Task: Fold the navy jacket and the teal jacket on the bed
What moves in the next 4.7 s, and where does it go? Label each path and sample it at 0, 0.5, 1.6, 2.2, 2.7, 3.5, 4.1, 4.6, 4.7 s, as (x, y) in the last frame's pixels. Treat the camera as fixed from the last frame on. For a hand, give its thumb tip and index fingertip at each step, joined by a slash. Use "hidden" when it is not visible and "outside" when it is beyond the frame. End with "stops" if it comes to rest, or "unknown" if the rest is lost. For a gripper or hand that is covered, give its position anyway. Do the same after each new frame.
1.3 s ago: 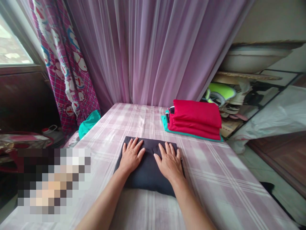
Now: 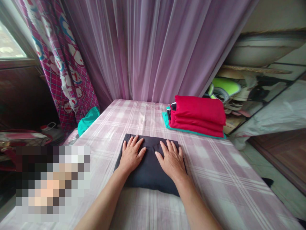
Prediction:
navy jacket with mint panel: (151, 164) (151, 164) (150, 164) (150, 164) (153, 163) (149, 160) (196, 92) (196, 98) (198, 97)
right hand: (158, 152)/(161, 142) (158, 152)/(161, 142) (157, 151)/(161, 142) (157, 151)/(160, 142) (174, 154)/(175, 145) unknown

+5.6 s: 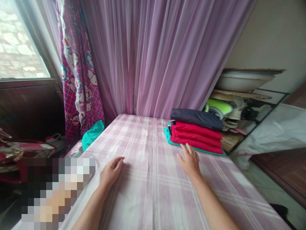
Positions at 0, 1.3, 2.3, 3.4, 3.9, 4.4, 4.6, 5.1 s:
navy jacket with mint panel: (196, 119) (189, 117) (154, 162) (145, 139) (129, 127) (123, 124) (119, 121) (119, 128)
red and navy track jacket: (196, 130) (196, 130) (196, 130) (196, 130) (196, 130) (196, 130) (196, 130) (190, 126)
left hand: (123, 160)/(125, 159) (117, 155)/(117, 156) (114, 154)/(116, 155) stops
right hand: (180, 154)/(181, 145) (194, 121)/(194, 123) (159, 151)/(161, 149) (153, 111)/(155, 113) (149, 125)/(149, 126) unknown

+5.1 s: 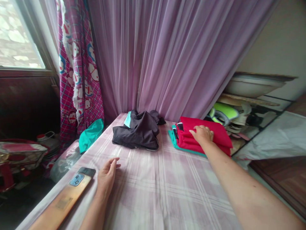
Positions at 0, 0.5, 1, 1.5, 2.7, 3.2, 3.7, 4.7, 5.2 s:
red and navy track jacket: (206, 132) (194, 144) (172, 170) (188, 211) (179, 148) (153, 135) (139, 127) stops
red and navy track jacket: (194, 141) (194, 141) (194, 141) (194, 141) (194, 141) (194, 141) (194, 141) (203, 157) (194, 183)
right hand: (191, 129)/(194, 128) (182, 139)/(185, 144) (168, 151)/(167, 144) (180, 166)/(181, 169) (182, 154)/(187, 153) unknown

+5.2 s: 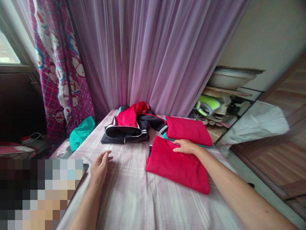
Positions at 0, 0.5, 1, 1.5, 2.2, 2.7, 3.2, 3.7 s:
red and navy track jacket: (177, 165) (174, 201) (174, 202) (177, 148) (147, 83) (132, 119) stops
red and navy track jacket: (188, 130) (188, 130) (188, 130) (188, 130) (188, 130) (188, 130) (185, 129) (182, 169)
right hand: (173, 150)/(171, 146) (173, 155)/(173, 156) (171, 161)/(168, 156) (190, 153)/(187, 153) (172, 12)/outside (152, 141)/(146, 134) (180, 134)/(179, 134) (172, 148)/(171, 143)

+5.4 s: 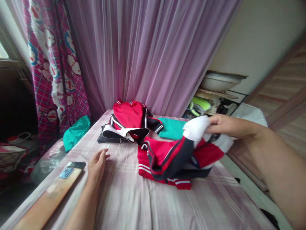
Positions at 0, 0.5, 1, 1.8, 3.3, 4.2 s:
red and navy track jacket: (175, 158) (165, 137) (133, 127) (143, 125) (130, 124) (130, 124)
teal jacket: (172, 128) (172, 128) (172, 128) (172, 128) (185, 162) (180, 214)
left hand: (106, 150)/(107, 151) (105, 150)/(106, 151) (102, 150)/(104, 151) (137, 147)/(143, 130) (113, 165)/(111, 154) (107, 166)/(107, 159)
right hand: (199, 131)/(199, 134) (164, 68)/(170, 73) (135, 121)/(135, 114) (174, 141)/(176, 135) (175, 142)/(176, 136) (176, 151)/(178, 142)

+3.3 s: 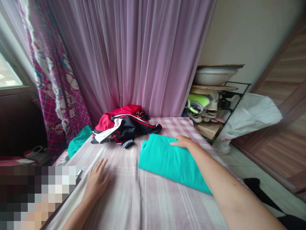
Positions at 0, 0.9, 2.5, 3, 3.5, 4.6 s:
teal jacket: (172, 163) (168, 213) (171, 154) (142, 134) (126, 123) (125, 119)
left hand: (108, 171)/(108, 160) (101, 171)/(103, 164) (99, 172)/(101, 165) (96, 172)/(98, 166) (99, 168)/(98, 161) (154, 139)/(159, 132)
right hand: (170, 143)/(173, 137) (171, 152)/(173, 142) (168, 106)/(169, 106) unknown

